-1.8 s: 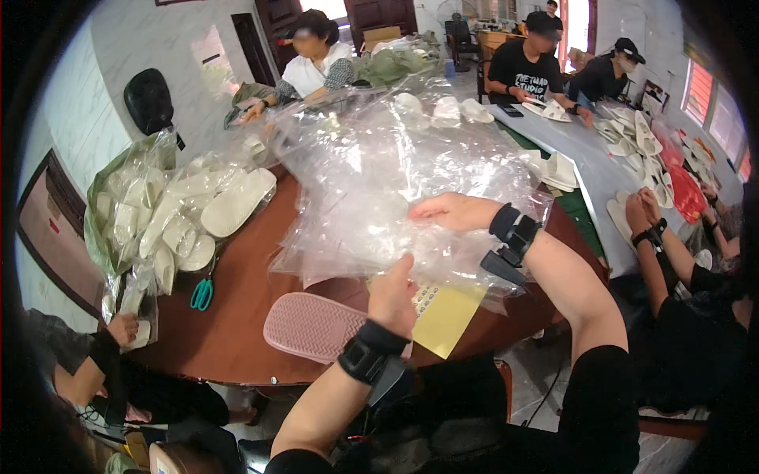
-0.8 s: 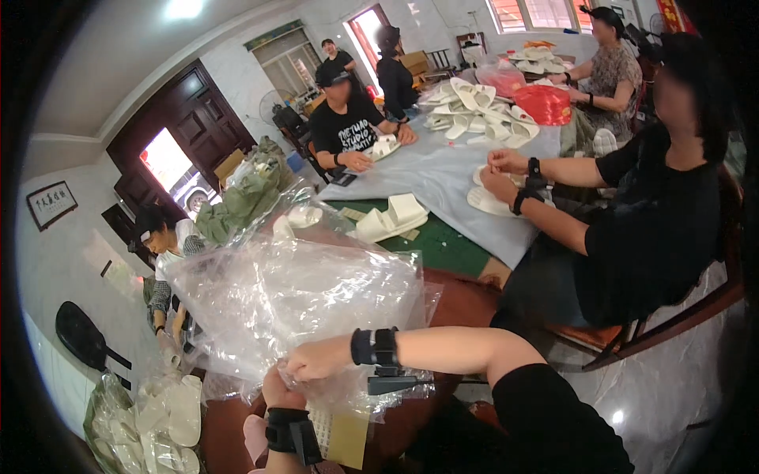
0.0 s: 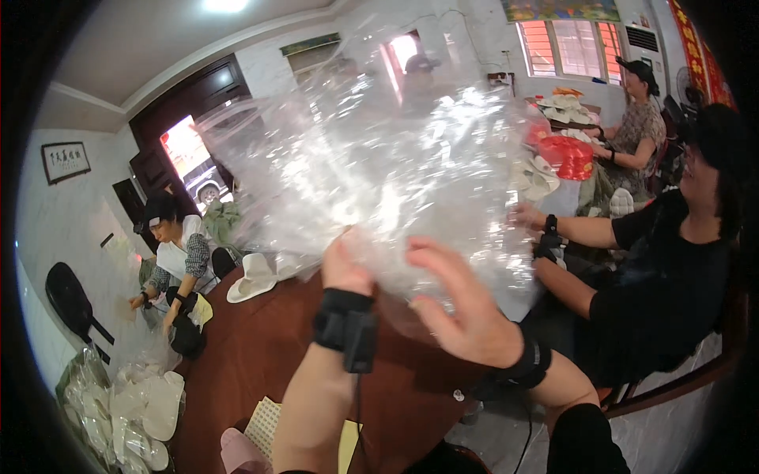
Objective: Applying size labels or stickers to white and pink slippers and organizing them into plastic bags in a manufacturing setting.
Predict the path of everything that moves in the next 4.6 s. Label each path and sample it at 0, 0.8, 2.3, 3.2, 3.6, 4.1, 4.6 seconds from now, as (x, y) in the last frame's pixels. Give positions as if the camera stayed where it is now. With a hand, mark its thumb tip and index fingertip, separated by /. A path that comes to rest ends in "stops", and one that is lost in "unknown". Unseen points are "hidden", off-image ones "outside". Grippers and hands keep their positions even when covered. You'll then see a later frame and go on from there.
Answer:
bundle of clear plastic bags: (379, 178) (494, 247) (503, 236) (493, 246) (489, 241) (497, 230) (495, 230)
left hand: (359, 234)/(366, 236) (471, 282)/(478, 286) (477, 272)/(486, 276) (472, 274)/(476, 284) (475, 274)/(481, 274) (475, 263)/(480, 264) (487, 256)/(491, 253)
right hand: (424, 299)/(414, 256) (510, 289)/(510, 265) (511, 299)/(506, 286) (514, 300)/(505, 286) (510, 301)/(501, 278) (514, 336)/(510, 318) (508, 309)/(510, 295)

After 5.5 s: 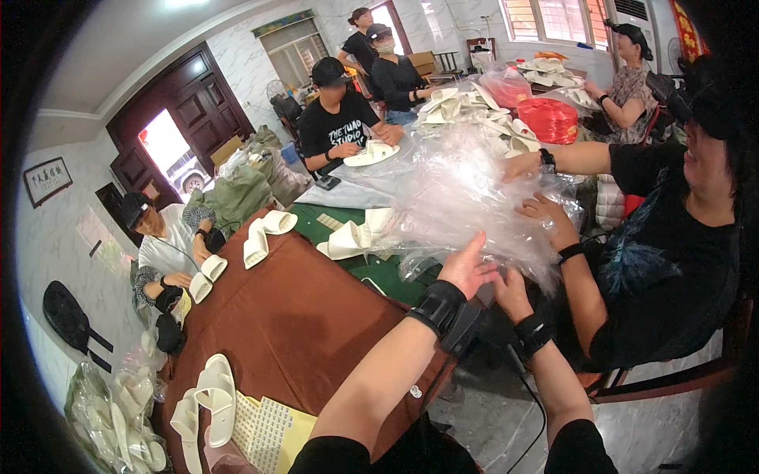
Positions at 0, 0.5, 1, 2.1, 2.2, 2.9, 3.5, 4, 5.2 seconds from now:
bundle of clear plastic bags: (468, 201) (464, 161) (464, 161) hidden hidden hidden hidden hidden hidden
pink slipper: (228, 459) (228, 459) (228, 459) (228, 459) (228, 459) (228, 459) (228, 459) (233, 472) outside
left hand: (479, 232)/(485, 243) (424, 342)/(431, 333) (268, 410)/(275, 394) outside outside outside outside outside outside
right hand: (493, 273)/(499, 270) (505, 256)/(515, 235) (502, 249)/(506, 225) (412, 298)/(398, 289) (403, 307)/(388, 299) outside/(253, 466) outside outside outside

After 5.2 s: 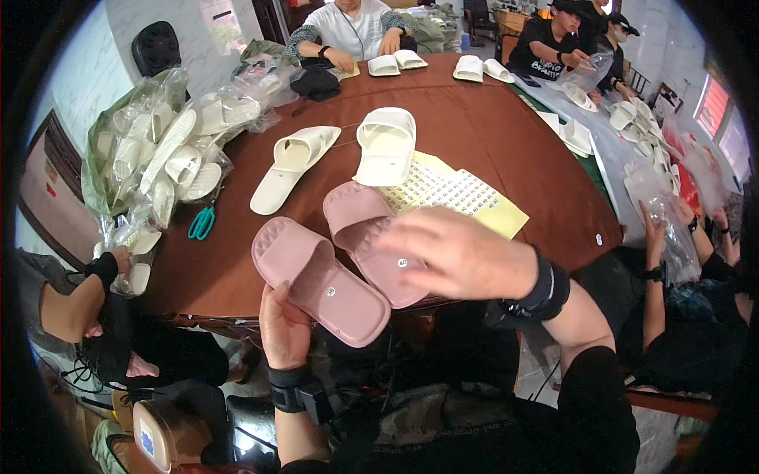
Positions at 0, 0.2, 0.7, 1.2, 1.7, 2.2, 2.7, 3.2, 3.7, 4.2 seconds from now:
pink slipper: (318, 281) (318, 281) (315, 282) (308, 292) (289, 259) (294, 260) (235, 244) (219, 249) (277, 253) (284, 245)
pink slipper: (371, 243) (378, 245) (380, 240) (389, 270) (363, 292) (355, 289) (335, 254) (362, 270) (369, 284) (379, 273)
left hand: (283, 284)/(286, 259) (283, 288)/(286, 259) (279, 298)/(282, 264) (273, 294)/(282, 276) (283, 291)/(299, 285) (292, 301)/(304, 263) (238, 302)/(251, 277) (252, 310)/(217, 284) (312, 307)/(280, 273) (320, 305)/(306, 271)
right hand: (406, 281)/(386, 244) (389, 225)/(369, 190) (388, 209)/(367, 189) (395, 246)/(367, 208) (390, 267)/(378, 227) (394, 263)/(374, 245) (401, 252)/(385, 251) (413, 276)/(417, 278) (386, 300)/(366, 293) (396, 291)/(382, 287)

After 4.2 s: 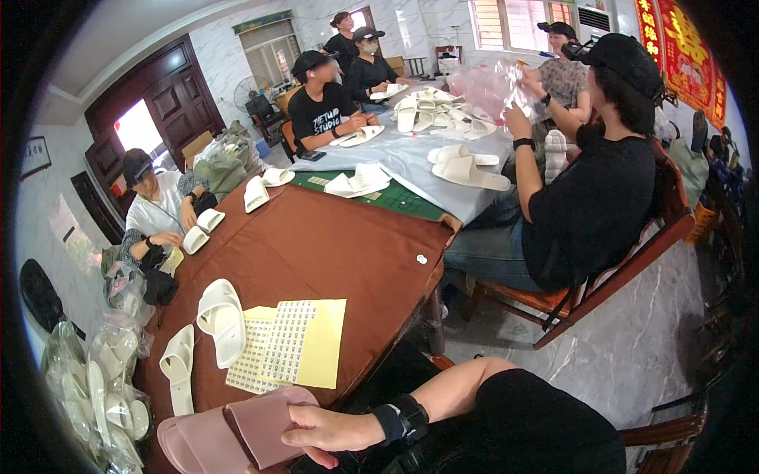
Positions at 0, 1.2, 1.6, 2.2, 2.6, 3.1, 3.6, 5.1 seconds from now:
pink slipper: (204, 443) (223, 438) (245, 322) (271, 244) stops
pink slipper: (267, 425) (273, 420) (294, 291) (288, 223) stops
white slipper: (222, 321) (222, 321) (222, 321) (222, 321) (222, 321) (224, 320) (205, 350) (215, 355)
left hand: (248, 469)/(227, 452) (241, 461)/(245, 434) (265, 448)/(264, 438) (243, 451)/(242, 444) (211, 403)/(204, 394) (238, 362)/(230, 344) (200, 394)/(198, 384) (205, 397)/(185, 392)
right hand: (282, 432)/(278, 432) (297, 407)/(273, 379) (323, 266)/(311, 274) (327, 279)/(322, 276) (329, 294)/(324, 291) stops

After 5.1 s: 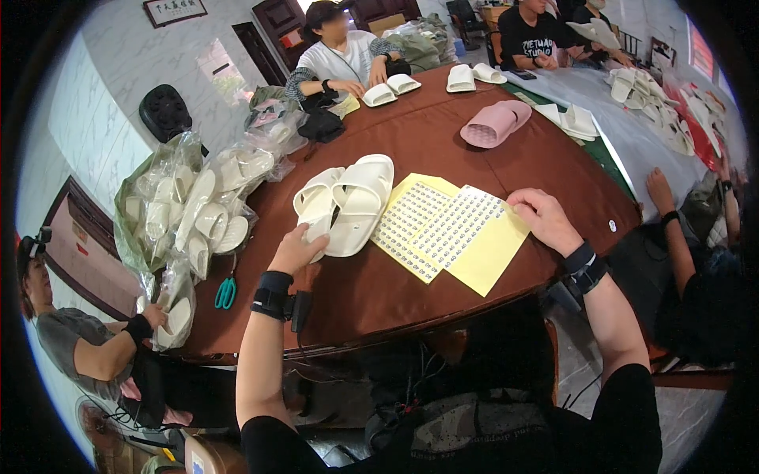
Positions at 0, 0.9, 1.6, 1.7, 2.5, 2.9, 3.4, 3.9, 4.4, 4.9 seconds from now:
white slipper: (359, 205) (359, 205) (364, 205) (364, 205) (365, 206) (366, 217) (363, 224) (394, 248) (397, 247) (396, 230)
white slipper: (315, 209) (315, 222) (317, 226) (317, 225) (318, 225) (316, 228) (314, 227) (337, 250) (340, 265) (340, 265)
left hand: (325, 239)/(304, 227) (341, 266)/(330, 247) (359, 268)/(351, 241) (357, 268)/(350, 244) (359, 265)/(360, 240) (354, 267)/(350, 266) (342, 279)/(352, 243) (371, 311)/(381, 278) (418, 334)/(410, 298) (423, 303)/(431, 274)

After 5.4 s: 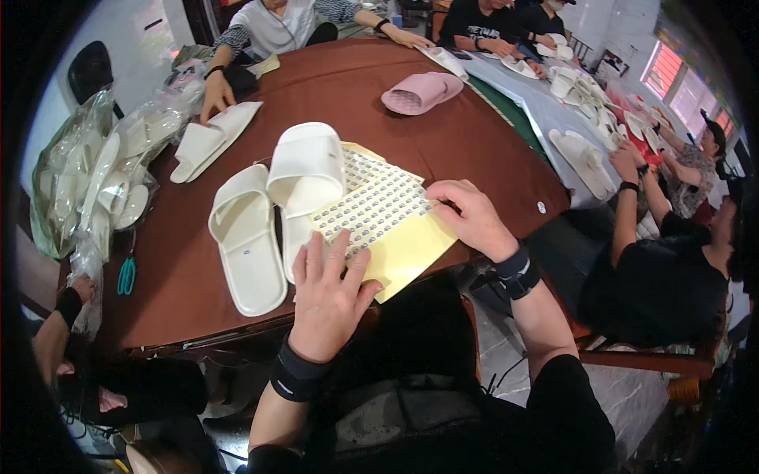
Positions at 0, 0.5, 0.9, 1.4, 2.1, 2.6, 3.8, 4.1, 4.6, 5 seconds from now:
yellow size-sticker sheet: (385, 231) (391, 232) (406, 215) (412, 205) stops
left hand: (370, 286)/(362, 250) (308, 266)/(302, 229) (329, 258)/(315, 231) (344, 279)/(332, 253) (336, 273)/(332, 255) (339, 274)/(335, 255) (341, 274)/(331, 255) (340, 273)/(332, 255) (339, 272)/(323, 248) (334, 270)/(321, 246)
right hand: (437, 208)/(432, 195) (445, 260)/(430, 225) (450, 250)/(443, 217) (352, 224)/(341, 211) (339, 228)/(322, 216) (335, 222)/(321, 213) (313, 224)/(303, 215) (309, 216)/(303, 210) stops

